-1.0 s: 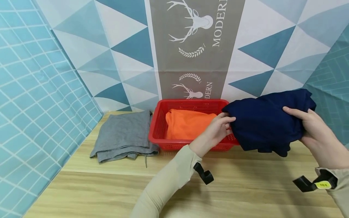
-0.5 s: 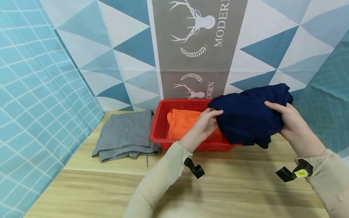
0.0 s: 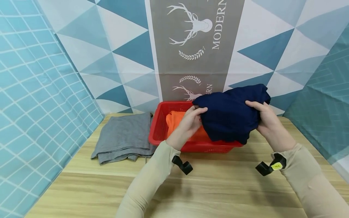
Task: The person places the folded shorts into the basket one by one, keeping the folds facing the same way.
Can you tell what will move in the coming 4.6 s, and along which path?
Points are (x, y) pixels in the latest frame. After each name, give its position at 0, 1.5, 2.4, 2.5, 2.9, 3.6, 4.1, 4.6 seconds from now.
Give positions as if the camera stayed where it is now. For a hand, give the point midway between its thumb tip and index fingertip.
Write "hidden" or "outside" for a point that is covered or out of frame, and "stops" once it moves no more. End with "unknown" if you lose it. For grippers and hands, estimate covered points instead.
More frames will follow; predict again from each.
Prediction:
folded navy blue shorts: (231, 113) (195, 120) (195, 125) stops
left hand: (202, 107) (171, 109) (165, 126) (166, 125) (170, 121) (163, 115) (161, 111) (159, 108)

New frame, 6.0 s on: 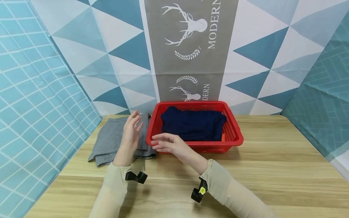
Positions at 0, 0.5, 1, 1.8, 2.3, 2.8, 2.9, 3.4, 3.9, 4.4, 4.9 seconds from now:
folded gray shorts: (117, 138) (117, 138) (117, 138) (117, 138) (117, 138) (120, 139) (121, 139) (123, 141) (122, 144) (121, 146) (119, 143)
left hand: (133, 114) (125, 116) (116, 122) (101, 130) (100, 139) (101, 141) (101, 141) (105, 140) (109, 142) (108, 138) (102, 129)
right hand: (152, 141) (144, 152) (138, 156) (135, 155) (135, 152) (132, 152) (131, 152) (132, 153) (130, 152) (127, 154) (121, 151)

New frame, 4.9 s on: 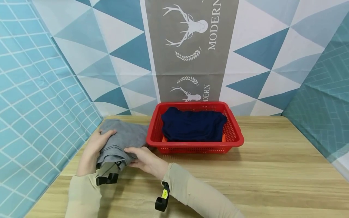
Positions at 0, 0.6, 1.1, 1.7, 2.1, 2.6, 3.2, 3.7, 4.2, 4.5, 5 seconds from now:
folded gray shorts: (121, 142) (118, 137) (114, 134) (117, 123) (123, 120) (134, 116) (151, 111) (168, 107) (181, 108) (187, 110) (189, 117)
left hand: (103, 129) (100, 125) (94, 122) (96, 116) (104, 115) (119, 115) (135, 111) (151, 106) (166, 106) (172, 108) (174, 112)
right hand: (121, 151) (121, 142) (119, 140) (126, 131) (132, 124) (142, 119) (157, 112) (173, 106) (186, 107) (192, 110) (195, 116)

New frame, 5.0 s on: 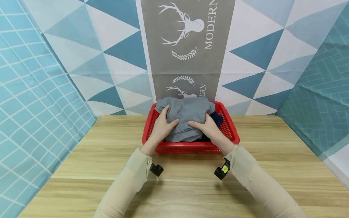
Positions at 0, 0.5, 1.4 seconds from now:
left hand: (170, 112) (172, 119) (172, 121)

